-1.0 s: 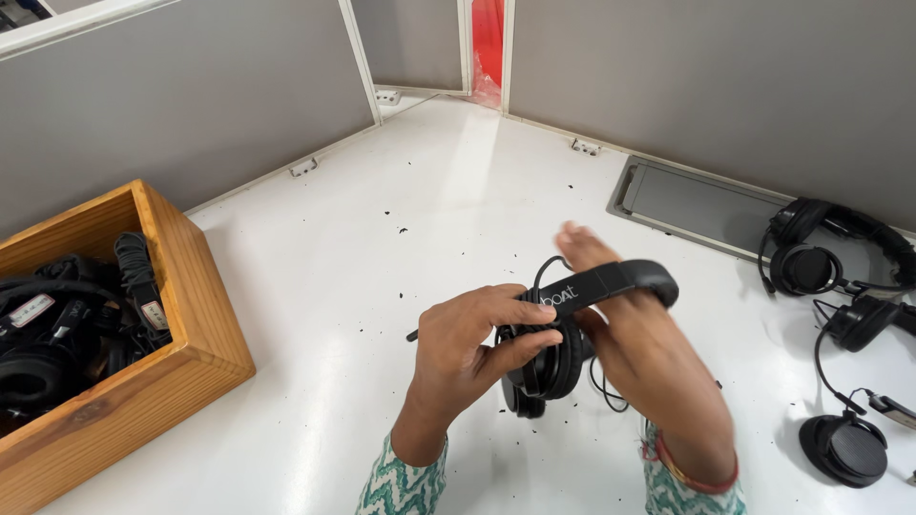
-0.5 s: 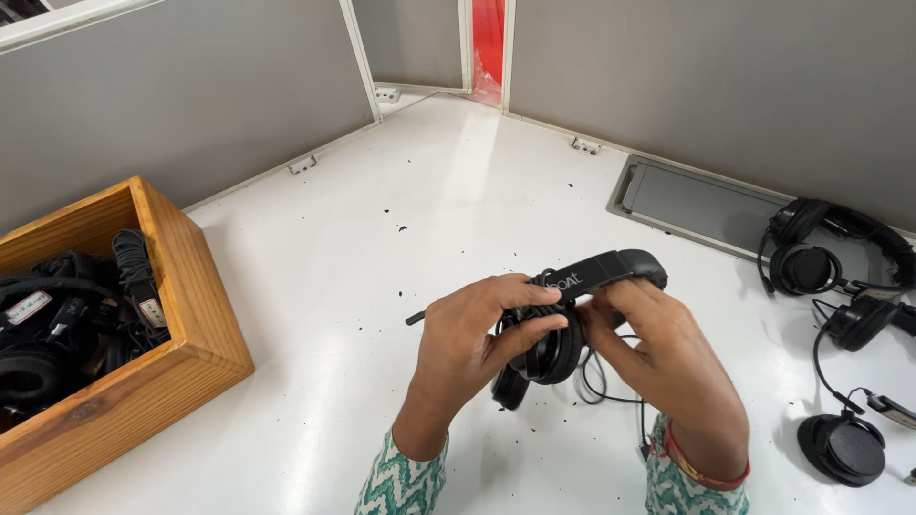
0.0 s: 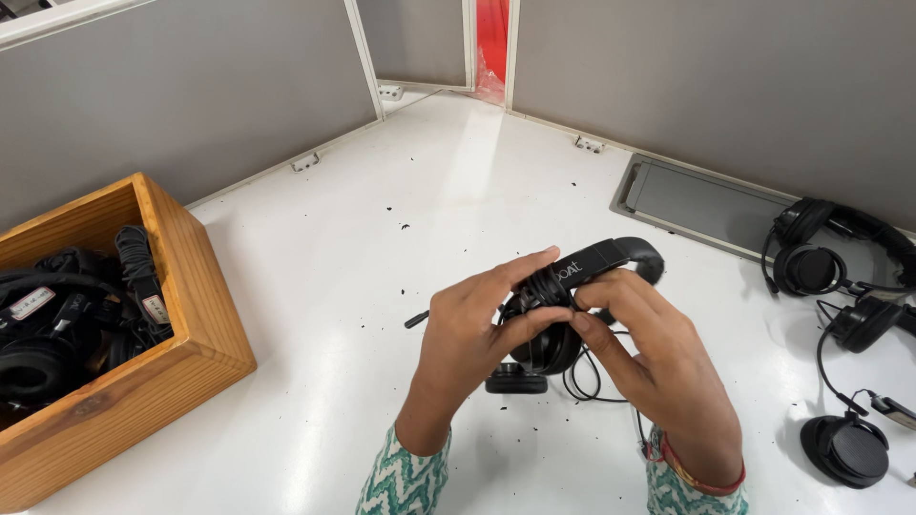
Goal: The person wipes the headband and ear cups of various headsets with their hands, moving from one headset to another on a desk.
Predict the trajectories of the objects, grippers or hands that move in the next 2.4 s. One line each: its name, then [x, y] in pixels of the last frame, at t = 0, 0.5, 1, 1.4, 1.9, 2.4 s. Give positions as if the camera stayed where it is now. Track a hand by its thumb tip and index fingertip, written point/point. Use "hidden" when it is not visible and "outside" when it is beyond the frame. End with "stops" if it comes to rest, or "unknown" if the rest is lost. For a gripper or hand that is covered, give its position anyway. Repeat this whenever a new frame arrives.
black boAt headset with cable: [552, 320] [560, 323] [560, 326] [568, 319] stops
left hand: [567, 315]/[549, 255] [565, 323]/[552, 269] [563, 355]/[546, 286] [574, 348]/[539, 288] [572, 332]/[528, 299] [579, 305]/[563, 276]
right hand: [574, 319]/[581, 305] [578, 325]/[580, 309] [595, 324]/[581, 306] [595, 316]/[582, 307] [578, 317]/[588, 303] [588, 291]/[602, 282]

